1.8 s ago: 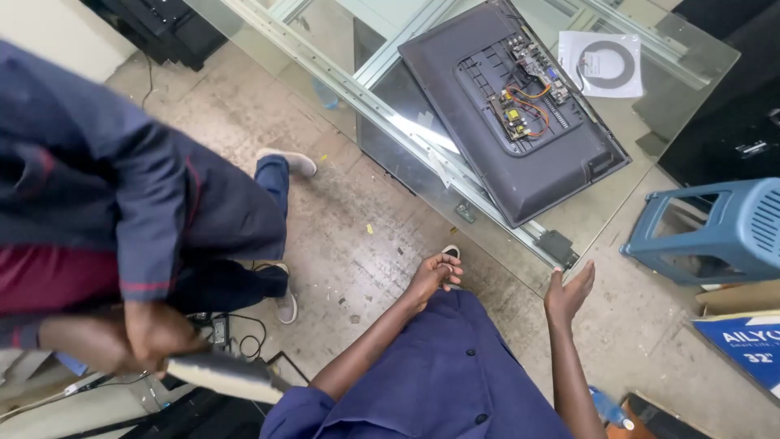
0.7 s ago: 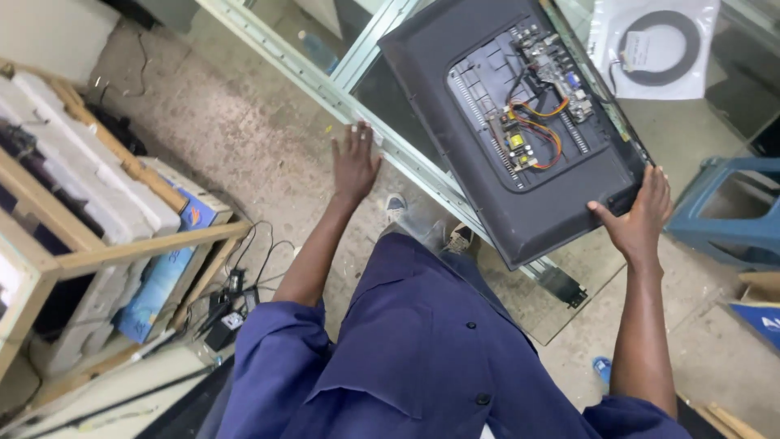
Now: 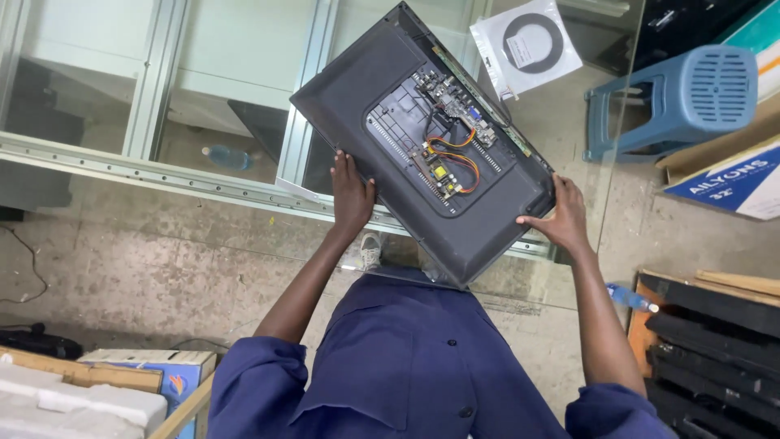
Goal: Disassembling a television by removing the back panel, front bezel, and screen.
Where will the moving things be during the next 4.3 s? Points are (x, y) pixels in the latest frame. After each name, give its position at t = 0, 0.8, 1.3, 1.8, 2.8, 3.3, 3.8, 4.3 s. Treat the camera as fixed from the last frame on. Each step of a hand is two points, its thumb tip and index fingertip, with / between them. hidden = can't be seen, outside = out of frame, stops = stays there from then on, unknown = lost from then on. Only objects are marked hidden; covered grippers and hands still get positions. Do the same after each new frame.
black flat-screen television with exposed circuit boards: (427, 144) (399, 147) stops
left hand: (373, 180)/(350, 156) (394, 140)/(403, 119) (482, 161)/(489, 139) (480, 147)/(493, 134) (476, 159)/(467, 150) (463, 171)/(472, 148) (468, 174)/(467, 154) (469, 173)/(470, 154)
right hand: (516, 223)/(556, 174) (480, 260)/(495, 237) (474, 188)/(485, 176) (478, 180)/(480, 172) stops

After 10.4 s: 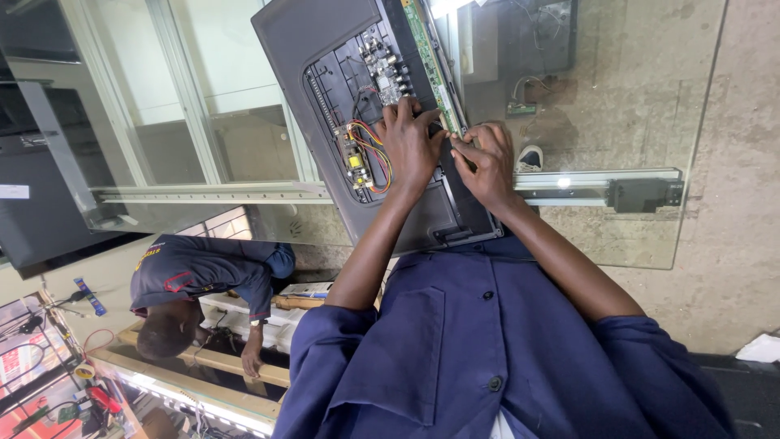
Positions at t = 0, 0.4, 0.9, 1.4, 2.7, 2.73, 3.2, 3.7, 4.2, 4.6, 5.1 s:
left hand: (448, 138)/(436, 117) (448, 134)/(433, 120) (445, 138)/(437, 120) (446, 136)/(436, 120) (336, 182)/(335, 172) (336, 184)/(334, 174) (328, 207)/(326, 197) (379, 198)/(381, 189) (424, 165)/(432, 165) (429, 170)/(430, 163) (432, 172)/(431, 160)
right hand: (452, 146)/(449, 137) (453, 146)/(449, 136) (454, 146)/(449, 137) (454, 148)/(448, 137) (458, 148)/(448, 136) (459, 147)/(448, 136) (459, 147)/(446, 137) (424, 154)/(414, 144) (422, 152)/(418, 144) (425, 154)/(425, 134) (421, 151)/(414, 139)

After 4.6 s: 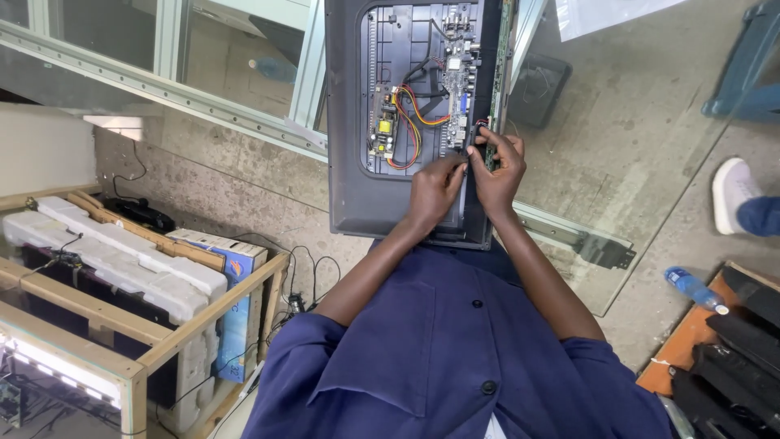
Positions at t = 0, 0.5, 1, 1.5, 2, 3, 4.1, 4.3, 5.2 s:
left hand: (465, 163)/(468, 158) (465, 166)/(467, 155) (467, 166)/(469, 155) (468, 161)/(467, 160) (467, 161)/(467, 159) (462, 170)/(463, 158) (330, 228)/(339, 230) (334, 229)/(339, 234) (333, 231)/(344, 235)
right hand: (468, 147)/(480, 128) (468, 142)/(469, 128) (470, 140)/(468, 131) (474, 146)/(470, 129) (472, 147)/(466, 137) (513, 139)/(506, 120) (499, 221)/(498, 206) stops

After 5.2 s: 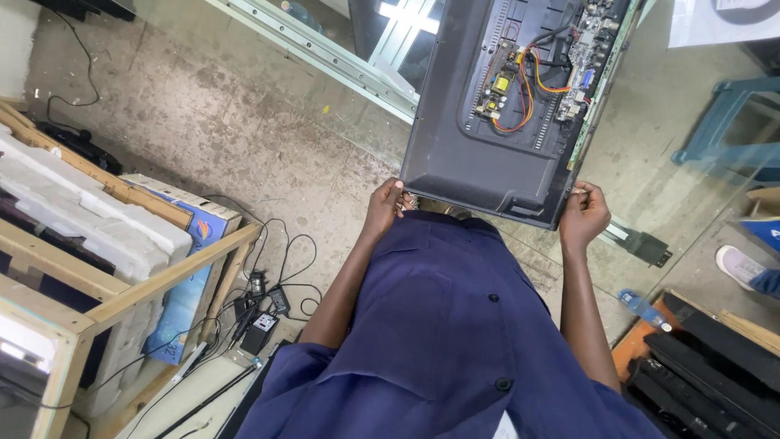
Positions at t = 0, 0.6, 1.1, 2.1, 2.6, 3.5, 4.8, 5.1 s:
black flat-screen television with exposed circuit boards: (522, 71) (520, 58) (509, 52) (519, 57) (517, 55) (536, 57) stops
left hand: (399, 184)/(409, 191) (394, 178)/(406, 176) (394, 176)/(402, 182) (397, 178)/(410, 182) (397, 178)/(411, 183) (598, 123)/(614, 102) (584, 119)/(600, 102) (594, 116)/(602, 103)
right hand: (578, 196)/(577, 185) (582, 190)/(577, 181) (581, 189)/(577, 179) (573, 193)/(573, 182) (576, 191)/(575, 182) (604, 144)/(610, 118) (599, 141)/(611, 118) (596, 141)/(609, 119)

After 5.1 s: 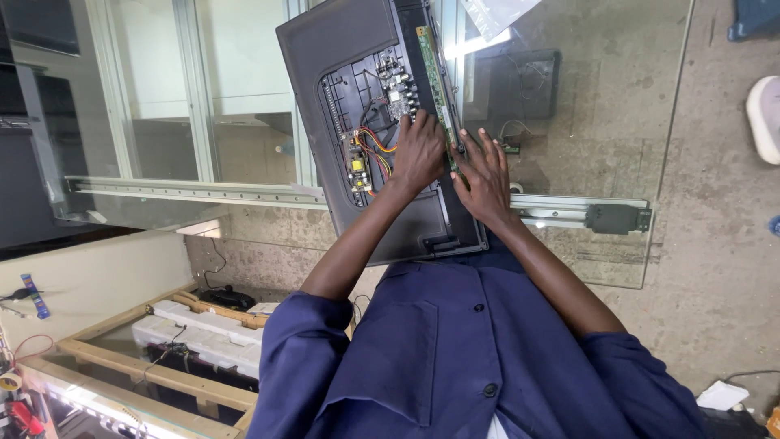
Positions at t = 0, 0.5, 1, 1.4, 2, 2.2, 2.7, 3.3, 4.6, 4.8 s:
black flat-screen television with exposed circuit boards: (378, 127) (378, 127) (378, 127) (378, 127) (380, 132) (373, 138) (368, 142) (357, 146) (323, 167) (322, 168)
left hand: (443, 148)/(435, 139) (411, 171)/(407, 150) (367, 217)/(363, 207) (341, 253)/(333, 251) (349, 261)/(355, 260) (343, 262)/(353, 261) (347, 264)/(354, 262) (338, 269)/(349, 271) (303, 312)/(304, 309) (310, 315)/(309, 315)
right hand: (451, 170)/(449, 147) (453, 169)/(456, 141) (465, 159)/(458, 142) (469, 175)/(463, 155) (468, 189)/(465, 162) (467, 200)/(463, 169) (459, 247)/(461, 224) (399, 264)/(373, 254) (385, 282)/(358, 262) (388, 284)/(360, 264)

